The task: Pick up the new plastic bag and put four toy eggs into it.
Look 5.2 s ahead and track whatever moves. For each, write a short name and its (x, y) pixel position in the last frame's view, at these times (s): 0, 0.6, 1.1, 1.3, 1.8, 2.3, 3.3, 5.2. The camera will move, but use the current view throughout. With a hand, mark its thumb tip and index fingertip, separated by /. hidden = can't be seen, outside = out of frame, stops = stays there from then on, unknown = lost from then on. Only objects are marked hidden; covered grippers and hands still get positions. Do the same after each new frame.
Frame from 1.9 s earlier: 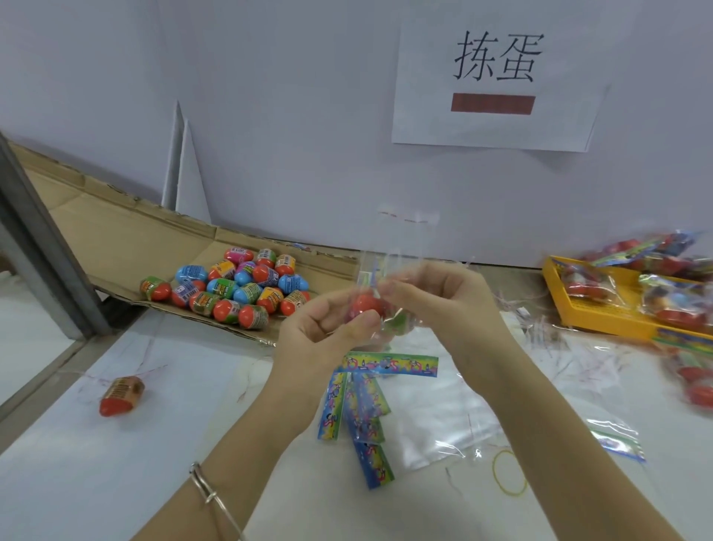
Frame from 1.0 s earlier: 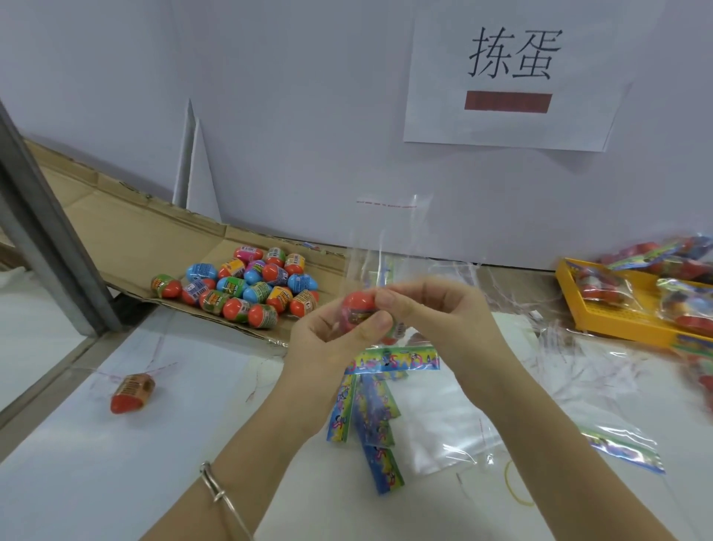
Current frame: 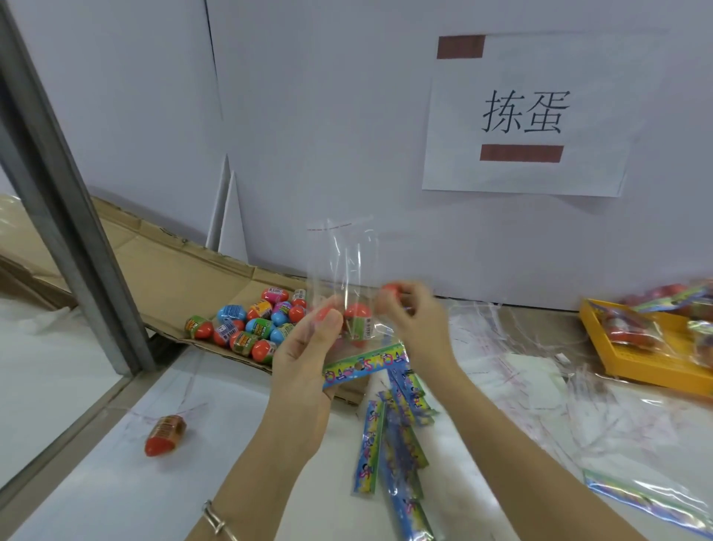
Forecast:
clear plastic bag with colorful header: (351, 301) (402, 325) (412, 336) (414, 337) (420, 333) (419, 333) (415, 348) (347, 318)
red toy egg with pink label: (325, 321) (378, 348) (390, 358) (392, 358) (393, 362) (395, 362) (396, 366) hidden
red toy egg with green label: (358, 322) (410, 352) (424, 364) (425, 363) (428, 367) (428, 367) (430, 365) (356, 350)
red toy egg with orange label: (392, 293) (421, 261) (424, 266) (430, 274) (438, 244) (442, 261) (414, 328) (323, 312)
red toy egg with orange label: (309, 345) (309, 345) (309, 345) (309, 345) (309, 345) (309, 345) (309, 345) (395, 278)
thin adhesive backing strip: (340, 224) hidden hidden hidden hidden hidden hidden (340, 248)
left hand: (339, 320)/(348, 302) (402, 361)/(395, 312) (414, 371)/(412, 326) (424, 370)/(414, 327) (432, 381)/(415, 326) (425, 380)/(416, 328) (428, 378)/(418, 331) (343, 320)/(331, 298)
right hand: (379, 289)/(380, 291) (423, 253)/(416, 243) (418, 246)/(420, 240) (419, 273)/(416, 251) (446, 206)/(444, 224) (441, 230)/(450, 246) (415, 311)/(409, 308) (379, 279)/(387, 263)

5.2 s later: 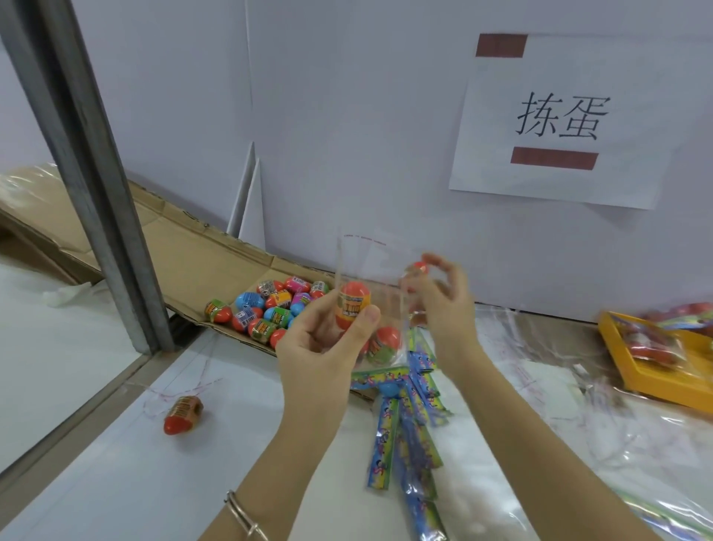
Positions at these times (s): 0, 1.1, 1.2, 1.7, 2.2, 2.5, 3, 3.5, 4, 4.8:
clear plastic bag with colorful header: (375, 312) (429, 346) (430, 347) (438, 352) (434, 347) (439, 349) (436, 352) (439, 353) (460, 351) (457, 359)
red toy egg with green label: (383, 345) (436, 381) (437, 382) (442, 387) (443, 384) (444, 381) (446, 385) (451, 388) (467, 391) (472, 395)
red toy egg with orange label: (352, 305) (409, 337) (410, 338) (416, 340) (416, 340) (415, 336) (416, 336) (418, 340) (430, 346) (433, 350)
red toy egg with orange label: (417, 277) (455, 295) (460, 300) (462, 297) (453, 299) (464, 298) (462, 324) (462, 334) (475, 327) (477, 342)
thin adhesive backing strip: (373, 241) hidden hidden hidden hidden hidden hidden hidden (462, 275) (454, 276)
left hand: (374, 314)/(359, 291) (430, 353)/(421, 317) (429, 354)/(424, 319) (441, 358)/(426, 318) (439, 353)/(428, 310) (438, 351)/(428, 314) (441, 349)/(426, 325) (437, 353)/(429, 328) (454, 354)/(449, 327) (452, 356)/(454, 327)
right hand: (403, 276)/(413, 260) (458, 307)/(429, 283) (462, 309)/(432, 291) (469, 308)/(449, 279) (457, 309)/(455, 273) (469, 312)/(442, 280) (467, 334)/(444, 309) (458, 311)/(429, 296) (453, 357)/(451, 336) (463, 351)/(453, 321)

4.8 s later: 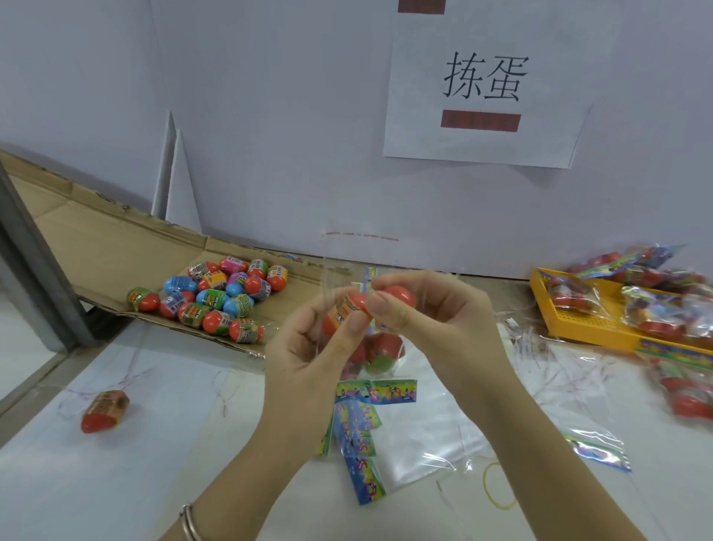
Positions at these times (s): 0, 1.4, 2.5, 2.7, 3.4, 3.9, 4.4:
clear plastic bag with colorful header: (370, 318) (374, 309) (369, 326) (365, 338) (372, 386) (374, 394) (380, 398)
red toy egg with pink label: (353, 355) (358, 339) (360, 360) (354, 368) (359, 417) (362, 427) (366, 428)
red toy egg with green label: (384, 351) (396, 340) (398, 351) (393, 359) (393, 416) (391, 421) (399, 430)
red toy egg with orange label: (345, 312) (346, 295) (342, 319) (333, 325) (369, 372) (376, 381) (381, 383)
red toy egg with orange label: (396, 301) (385, 289) (383, 311) (375, 316) (397, 366) (402, 376) (407, 381)
thin adhesive backing strip: (362, 235) (366, 215) (338, 240) (333, 244) (365, 281) (384, 305) (399, 303)
left hand: (363, 316)/(368, 288) (349, 320)/(360, 291) (316, 295)/(333, 270) (309, 292)/(322, 272) (370, 320)/(365, 271) (372, 331)/(378, 288) (379, 326)/(384, 281)
right hand: (369, 309)/(368, 282) (403, 295)/(396, 266) (406, 279)/(400, 285) (402, 278)/(397, 288) (378, 294)/(371, 279) (398, 285)/(399, 298) (397, 300)/(395, 291)

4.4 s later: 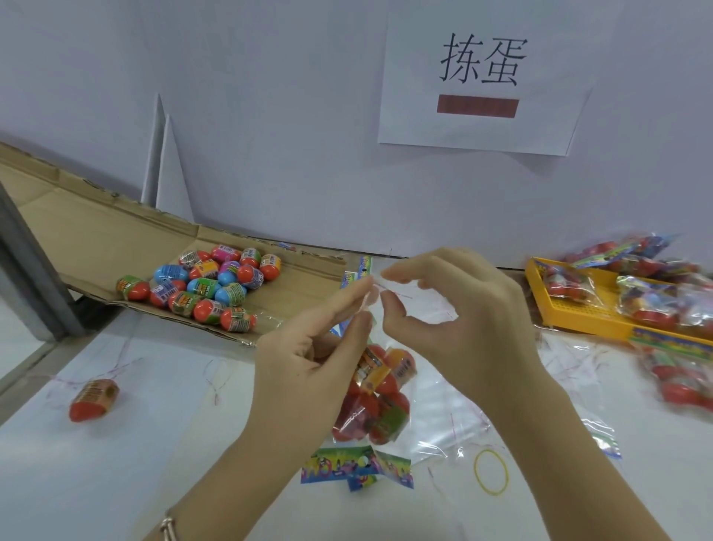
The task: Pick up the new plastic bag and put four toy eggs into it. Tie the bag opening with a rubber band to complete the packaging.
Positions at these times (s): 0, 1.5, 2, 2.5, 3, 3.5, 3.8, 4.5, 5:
clear plastic bag with colorful header: (370, 385) (332, 356) (325, 349) (329, 347) (360, 359) (379, 305) (395, 264) (377, 268) (380, 269)
red toy egg with pink label: (355, 415) (318, 378) (311, 370) (313, 371) (344, 384) (362, 332) (376, 295) (360, 296) (359, 298)
red toy egg with green label: (389, 417) (355, 380) (348, 369) (350, 370) (384, 386) (404, 334) (419, 296) (401, 298) (401, 301)
red toy egg with orange label: (371, 370) (315, 336) (303, 330) (306, 329) (338, 339) (355, 287) (367, 247) (351, 250) (354, 252)
red toy egg with orange label: (398, 368) (353, 338) (344, 328) (347, 325) (378, 339) (399, 286) (415, 246) (399, 250) (400, 254)
thin adhesive backing strip: (390, 290) (462, 284) (473, 306) hidden hidden hidden hidden hidden hidden
left hand: (369, 313)/(375, 267) (311, 295)/(307, 264) (293, 286)/(290, 257) (296, 285)/(293, 256) (330, 291)/(329, 261) (344, 233)/(343, 205) (355, 194)/(355, 164) (342, 197)/(344, 170) (344, 196)/(348, 171)
right hand: (388, 287)/(386, 278) (482, 291)/(482, 290) (520, 317)/(486, 305) (495, 302)/(475, 286) (492, 315)/(456, 290) (541, 262)/(487, 279) (467, 352)/(445, 361) (467, 266)/(442, 284) (552, 250)/(487, 292)

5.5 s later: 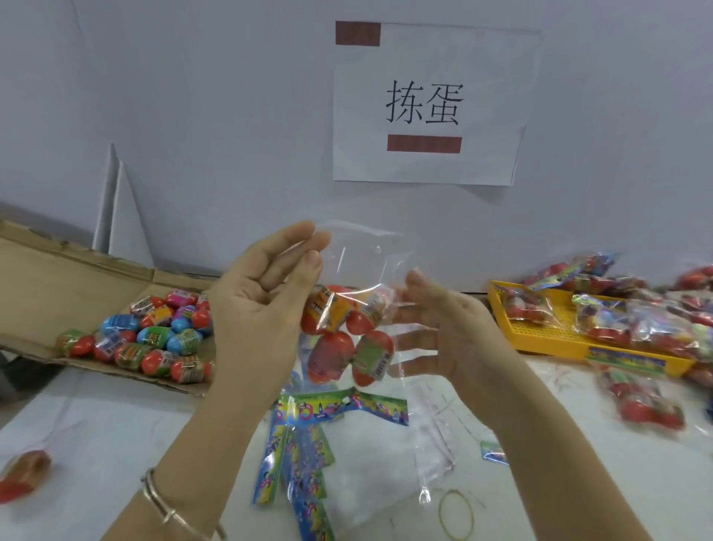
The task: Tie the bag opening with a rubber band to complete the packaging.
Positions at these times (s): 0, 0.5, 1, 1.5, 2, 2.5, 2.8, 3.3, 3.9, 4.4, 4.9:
clear plastic bag with colorful header: (351, 323) (358, 308) (368, 309) (370, 314) (378, 315) (381, 319) (386, 328) (386, 319) (406, 320) stops
red toy egg with pink label: (331, 357) (342, 337) (351, 335) (350, 336) (360, 335) (362, 338) (367, 341) (367, 335) (387, 338) (389, 333) (392, 335)
red toy egg with green label: (372, 357) (380, 336) (390, 334) (393, 335) (403, 331) (406, 334) (411, 336) (409, 331) (427, 325) (430, 320) (434, 323)
red toy egg with orange label: (325, 310) (336, 293) (342, 290) (343, 289) (350, 287) (351, 290) (354, 297) (360, 291) (371, 285) stops
red toy egg with orange label: (370, 310) (374, 294) (382, 293) (385, 292) (391, 286) (395, 289) (398, 293) (399, 289) (406, 287) (411, 281) (416, 282)
left hand: (312, 252)/(310, 222) (327, 264)/(335, 256) (323, 265)/(329, 255) (325, 265)/(332, 245) (334, 260)/(360, 237) (339, 262)/(359, 255) (348, 277)/(366, 271) (350, 281)/(379, 296) (392, 287)/(382, 309) (409, 312)/(389, 274) (402, 308)/(402, 275)
right hand: (387, 288)/(371, 306) (397, 275)/(388, 279) (411, 274)/(409, 277) (421, 276)/(415, 252) (429, 267)/(423, 254) (443, 274)/(434, 250) (434, 274)/(445, 270) (440, 279)/(445, 274) (451, 272)/(451, 266) (452, 264)/(462, 259) (429, 272)/(408, 248)

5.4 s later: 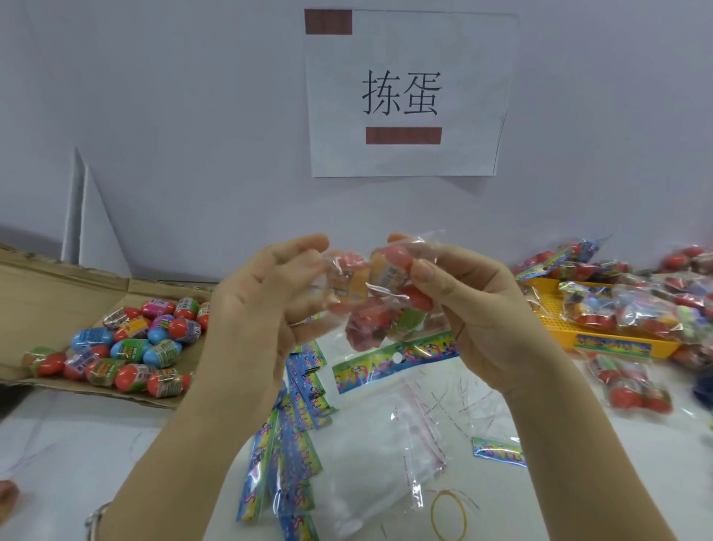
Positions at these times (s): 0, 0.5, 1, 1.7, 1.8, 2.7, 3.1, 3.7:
clear plastic bag with colorful header: (387, 307) (378, 297) (360, 302) (346, 301) (351, 301) (349, 232) (343, 249) (352, 253)
red toy egg with pink label: (369, 325) (363, 311) (345, 315) (328, 314) (333, 314) (336, 215) (327, 246) (334, 241)
red toy egg with green label: (410, 312) (402, 306) (383, 311) (368, 311) (374, 311) (377, 210) (371, 240) (376, 244)
red toy egg with orange label: (348, 280) (338, 277) (326, 280) (318, 273) (323, 274) (335, 262) (323, 288) (325, 284)
red toy egg with orange label: (390, 270) (378, 267) (365, 273) (358, 271) (364, 270) (378, 254) (363, 284) (365, 284)
left hand: (332, 269)/(335, 246) (302, 246)/(312, 271) (290, 246)/(312, 260) (300, 261)/(315, 257) (304, 264)/(321, 260) (337, 293)/(322, 220) (325, 281)/(331, 252) (262, 254)/(253, 231)
right hand: (422, 273)/(393, 247) (400, 274)/(388, 232) (392, 285)/(371, 249) (410, 247)/(399, 244) (416, 247)/(408, 241) (403, 258)/(405, 219) (385, 273)/(368, 257) (395, 274)/(382, 266)

